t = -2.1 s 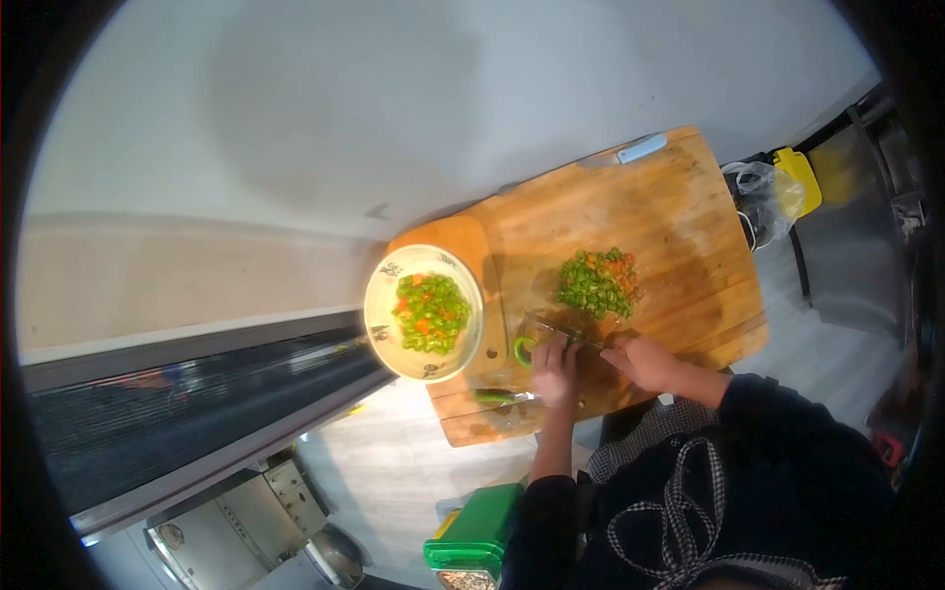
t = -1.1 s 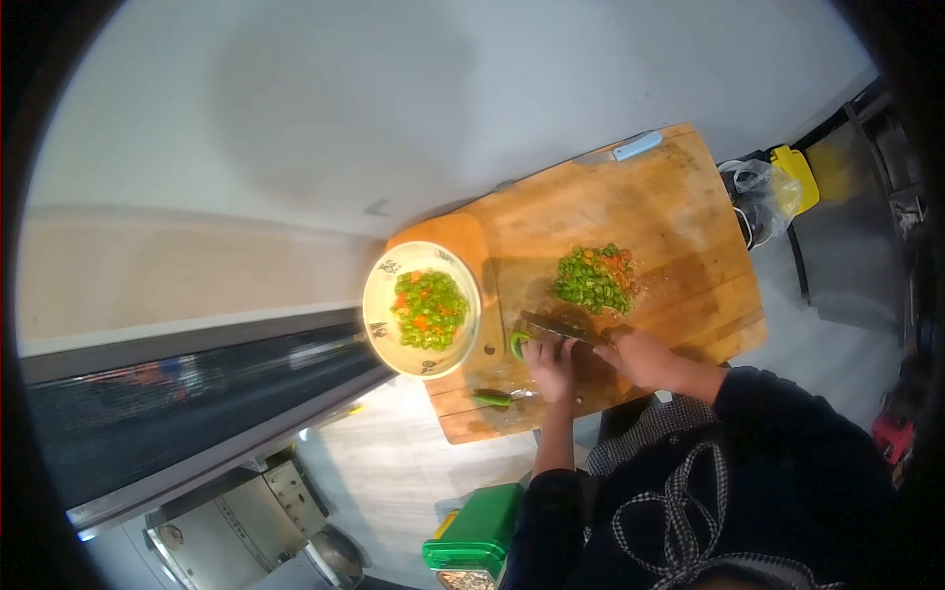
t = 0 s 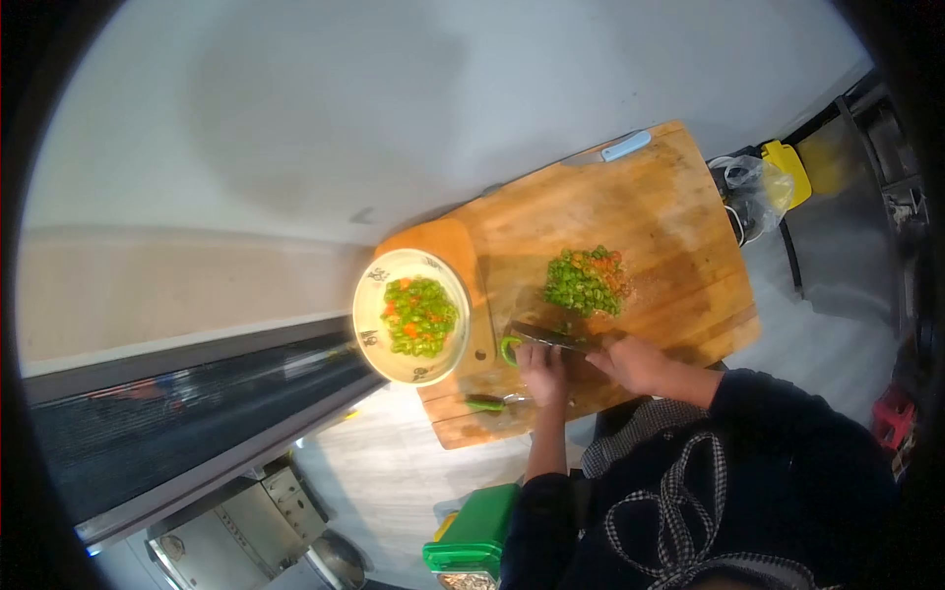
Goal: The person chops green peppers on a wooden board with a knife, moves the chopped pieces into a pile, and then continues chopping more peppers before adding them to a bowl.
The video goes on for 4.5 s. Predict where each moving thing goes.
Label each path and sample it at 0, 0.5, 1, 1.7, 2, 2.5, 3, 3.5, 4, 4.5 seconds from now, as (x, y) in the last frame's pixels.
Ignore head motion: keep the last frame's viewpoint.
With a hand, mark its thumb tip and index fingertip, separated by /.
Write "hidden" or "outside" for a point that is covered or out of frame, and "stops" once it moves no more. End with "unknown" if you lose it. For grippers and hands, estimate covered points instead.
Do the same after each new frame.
right hand: (592, 358)/(613, 355) (577, 354)/(600, 357) (593, 360)/(611, 361) (591, 357)/(613, 361) (583, 359)/(607, 365) (579, 359)/(596, 350) (581, 360)/(605, 362) (584, 358)/(603, 358) (566, 364)/(586, 357) (584, 365)/(603, 360)

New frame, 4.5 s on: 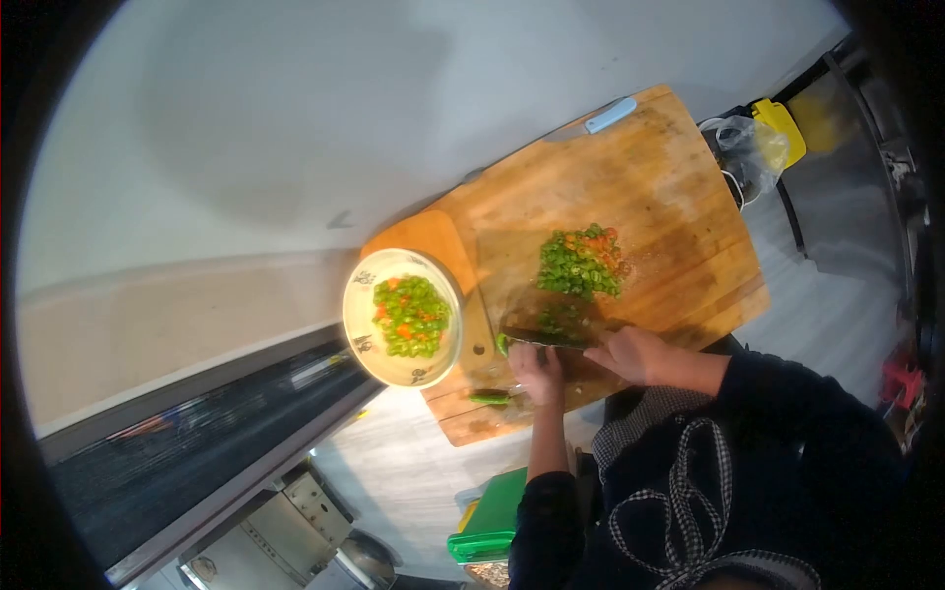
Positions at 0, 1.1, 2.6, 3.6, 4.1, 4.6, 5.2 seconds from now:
steel cleaver: (545, 338) (570, 307) (542, 318) (525, 308) (541, 322) stops
bunch of green peppers: (514, 345) (556, 329) (551, 341) (546, 340) stops
left hand: (550, 345)/(542, 346) (554, 340)/(544, 317) (558, 332)/(549, 333) stops
right hand: (587, 353)/(607, 344) (612, 320)/(627, 328) (586, 339)/(606, 335) (567, 330)/(585, 329) (586, 344)/(604, 338) stops

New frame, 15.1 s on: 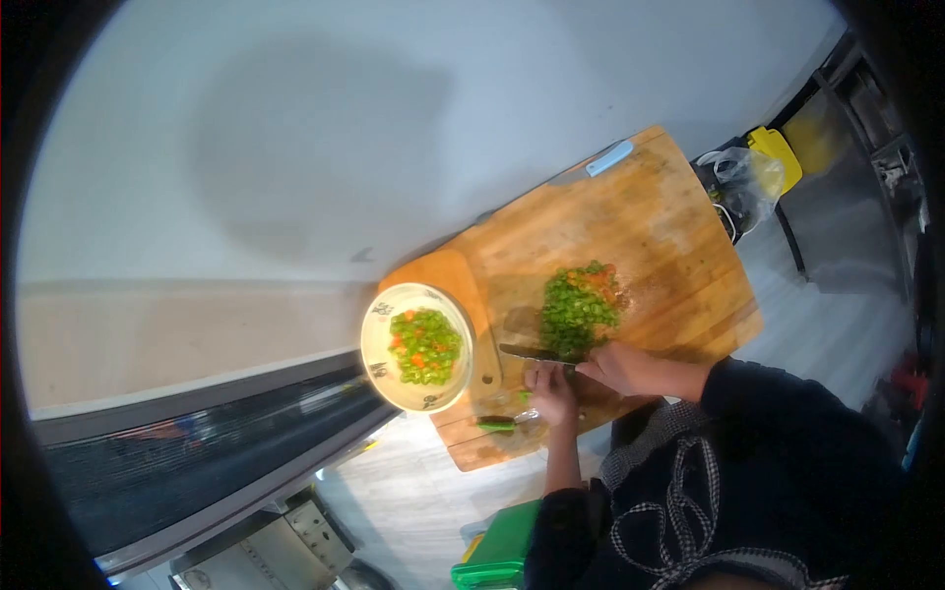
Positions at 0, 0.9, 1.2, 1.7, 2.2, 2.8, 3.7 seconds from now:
bunch of green peppers: (564, 372) (565, 372) (564, 372) (564, 371) (563, 371) (541, 384) (534, 384)
left hand: (557, 366)/(554, 363) (557, 365)/(556, 364) (556, 364)/(556, 362) (558, 362)/(556, 361) (556, 363)/(556, 362) (523, 375)/(519, 369) (547, 384)/(544, 375)

